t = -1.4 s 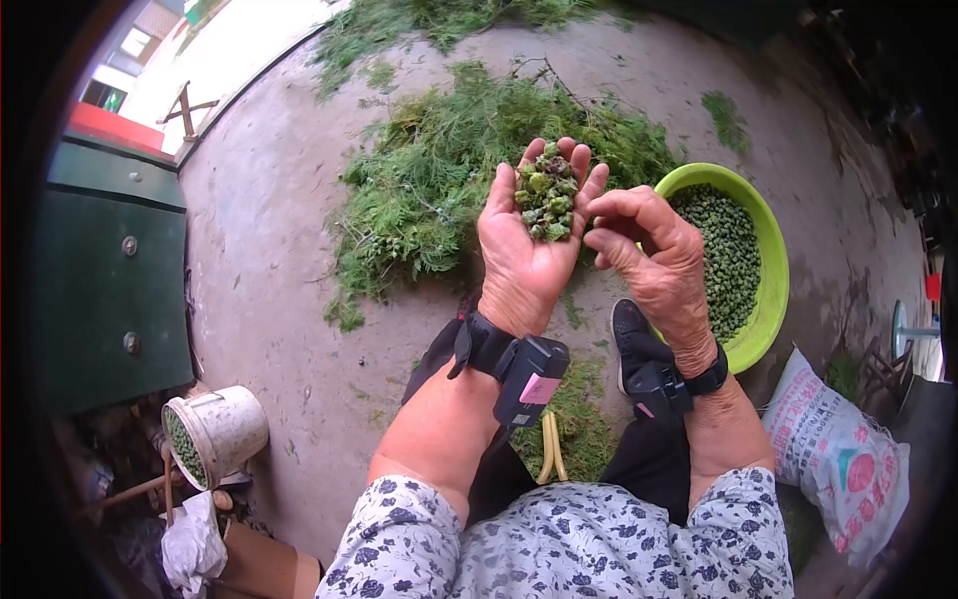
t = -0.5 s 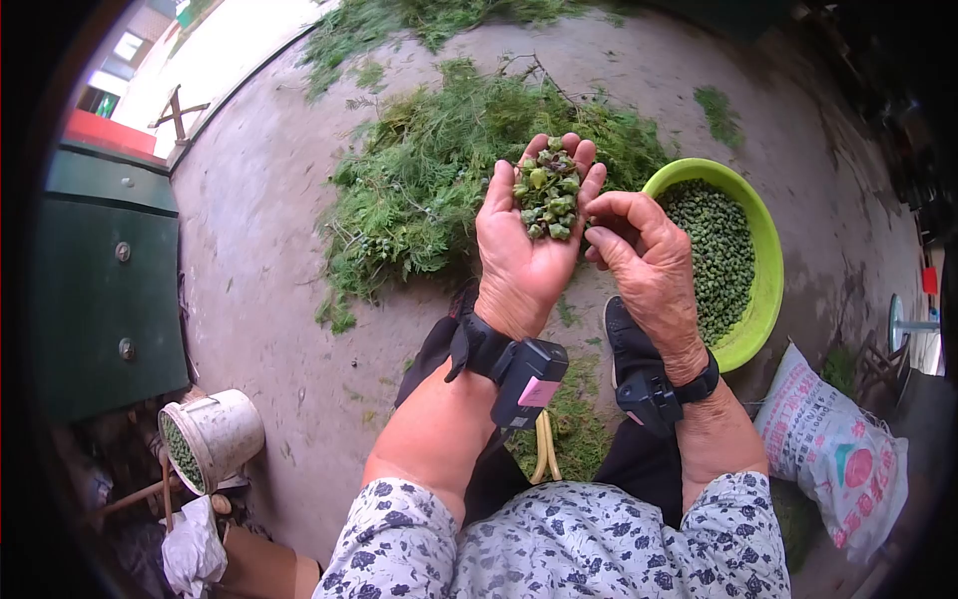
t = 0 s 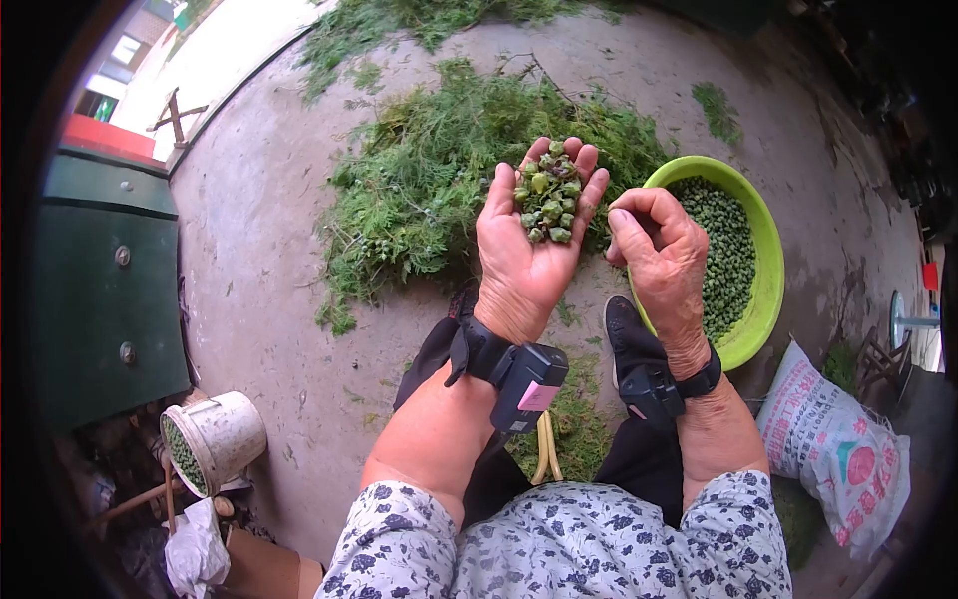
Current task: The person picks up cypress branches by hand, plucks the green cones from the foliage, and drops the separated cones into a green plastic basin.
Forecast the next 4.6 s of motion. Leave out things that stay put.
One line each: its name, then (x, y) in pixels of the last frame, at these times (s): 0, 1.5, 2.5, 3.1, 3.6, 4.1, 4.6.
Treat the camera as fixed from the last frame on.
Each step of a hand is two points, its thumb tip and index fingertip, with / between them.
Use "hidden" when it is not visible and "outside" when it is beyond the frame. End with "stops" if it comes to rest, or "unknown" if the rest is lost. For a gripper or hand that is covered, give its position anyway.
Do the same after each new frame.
right hand: (602, 218)/(605, 217) (571, 233)/(574, 218) (593, 219)/(588, 204) (579, 216)/(587, 201) (581, 227)/(577, 211) (602, 215)/(596, 211) (600, 232)/(594, 231)

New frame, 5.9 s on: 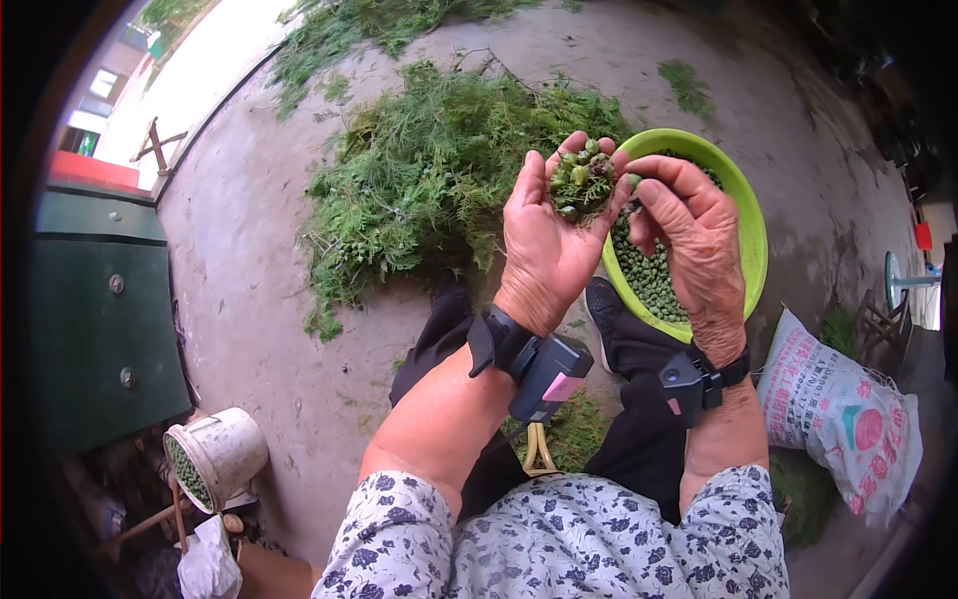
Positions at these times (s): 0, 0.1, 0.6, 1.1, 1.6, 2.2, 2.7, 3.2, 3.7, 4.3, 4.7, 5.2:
handful of green cypress cones with leaf bits: (581, 181) (585, 180) (614, 177) (613, 173) (617, 177) (614, 175) (615, 182) (610, 182) (630, 200) (637, 212) stops
left hand: (529, 155)/(580, 136) (536, 153)/(586, 136) (570, 150)/(624, 139) (566, 142)/(616, 125) (574, 147)/(623, 131) (572, 143)/(622, 127) (575, 146)/(625, 129) (570, 145)/(619, 128) (599, 157)/(648, 151) (613, 167)/(661, 165) (617, 163)/(663, 162) (611, 167)/(656, 169)
right hand: (647, 191)/(635, 178) (696, 181)/(691, 167) (613, 223)/(625, 197) (704, 184)/(714, 170) (703, 185)/(719, 155) (624, 236)/(616, 215) (662, 192)/(668, 174) (671, 198)/(676, 170) (695, 180)/(700, 162) (704, 188)/(710, 169) (689, 194)/(692, 181) (680, 191)/(679, 175)

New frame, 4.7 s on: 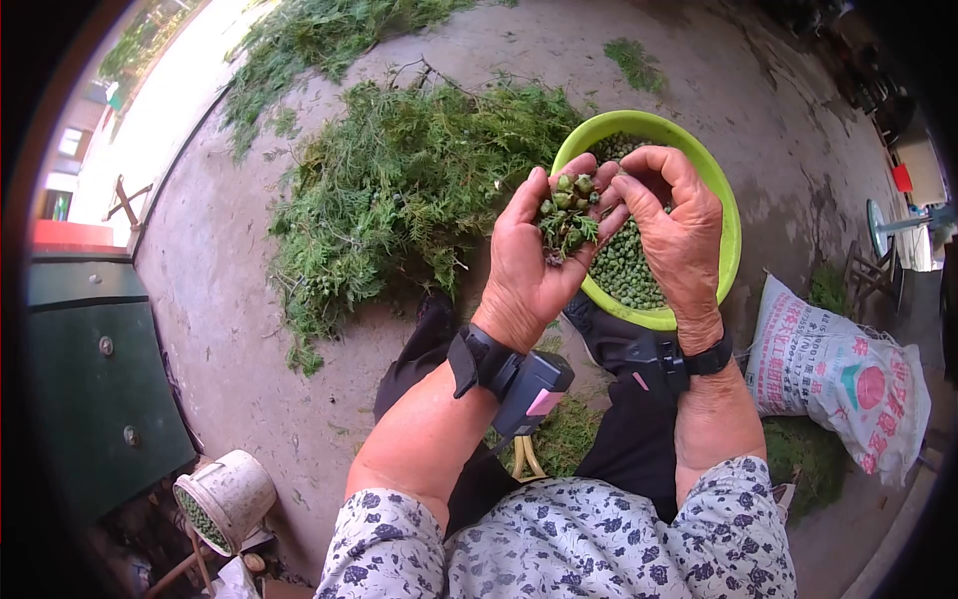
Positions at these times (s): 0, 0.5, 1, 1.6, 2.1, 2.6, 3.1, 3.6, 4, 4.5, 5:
handful of green cypress cones with leaf bits: (567, 214) (565, 216) (568, 230) (558, 221) (557, 223) (556, 224) (554, 224) (549, 232) (540, 209) (536, 207) (534, 221)
left hand: (539, 165)/(590, 154) (534, 170)/(585, 162) (542, 182)/(583, 175) (525, 167)/(583, 154) (528, 166)/(585, 155) (520, 168)/(579, 157) (520, 168)/(575, 156) (523, 174)/(569, 161) (496, 167)/(552, 148) (489, 166)/(548, 150) (495, 174)/(551, 159)
right hand: (621, 185)/(622, 171) (611, 184)/(607, 166) (583, 203)/(576, 181) (620, 194)/(617, 167) (653, 171)/(656, 148) (620, 186)/(626, 162) (591, 209)/(584, 184) (554, 219)/(555, 197) (588, 196)/(588, 177) (601, 185)/(608, 164) (559, 208)/(554, 187)

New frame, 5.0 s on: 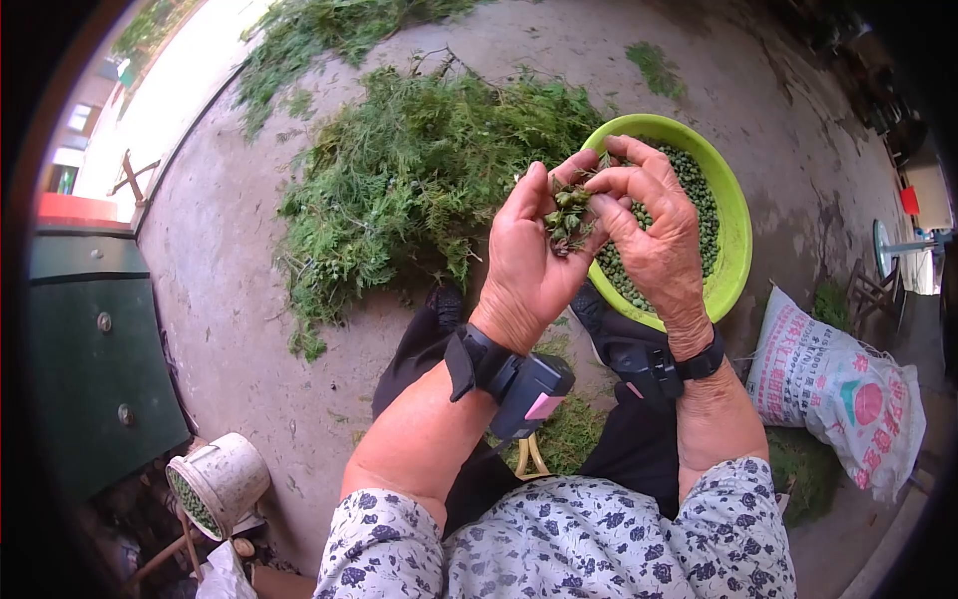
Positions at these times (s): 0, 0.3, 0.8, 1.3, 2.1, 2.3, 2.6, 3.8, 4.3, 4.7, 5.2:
handful of green cypress cones with leaf bits: (569, 216) (568, 210) (563, 204) (559, 210) (557, 214) (554, 233) (551, 206) (546, 201) (543, 221) (538, 198) (530, 204)
left hand: (533, 166)/(590, 155) (527, 164)/(583, 151) (517, 163)/(575, 150) (521, 163)/(578, 153) (503, 161)/(576, 155) (506, 161)/(582, 157) (489, 155)/(564, 146) (479, 155)/(554, 140) (474, 151)/(569, 140) (452, 153)/(557, 139) (448, 151)/(551, 139)
right hand: (596, 205)/(594, 183) (613, 182)/(612, 166) (606, 183)/(610, 164) (590, 203)/(587, 178) (587, 198)/(581, 175) (567, 209)/(558, 186) (661, 168)/(664, 145) (606, 186)/(614, 165) (546, 222)/(531, 201) (587, 175)/(569, 153) (537, 218)/(520, 201)

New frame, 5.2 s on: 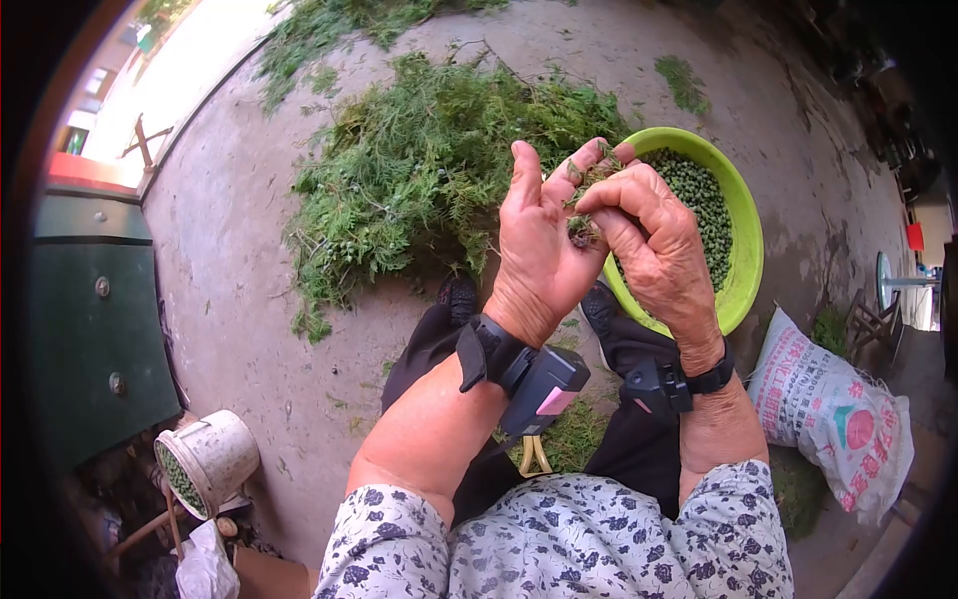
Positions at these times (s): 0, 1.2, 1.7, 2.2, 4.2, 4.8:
handful of green cypress cones with leaf bits: (585, 207) (574, 184) (568, 261) hidden hidden hidden
left hand: (511, 143)/(610, 146) (495, 143)/(583, 134) (520, 181)/(612, 222) (477, 174)/(514, 174) (394, 179)/(449, 167) (423, 161)/(457, 158)
right hand: (595, 221)/(582, 202) (709, 175)/(710, 162) (741, 182)/(741, 171) (676, 186)/(675, 176) (553, 218)/(541, 213) (570, 169)/(555, 178)

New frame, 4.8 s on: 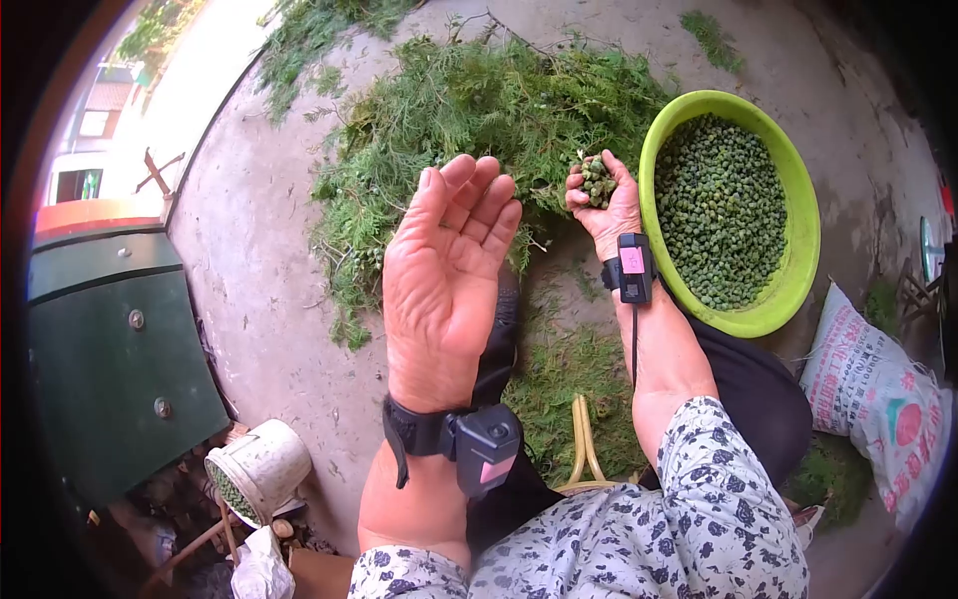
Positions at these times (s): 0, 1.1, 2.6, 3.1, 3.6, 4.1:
handful of green cypress cones: (596, 180) (551, 260) (601, 243) (492, 197) (550, 190) (534, 187)
left hand: (418, 177)/(463, 165) (481, 190)/(520, 159) (548, 187)/(593, 172) (425, 164)/(462, 135) (489, 155)/(537, 122) (469, 151)/(516, 112)
right hand: (608, 149)/(592, 161) (625, 180)/(533, 191) (754, 175)/(671, 122) (609, 287)/(599, 260) (574, 258)/(591, 226) (601, 259)/(599, 237)

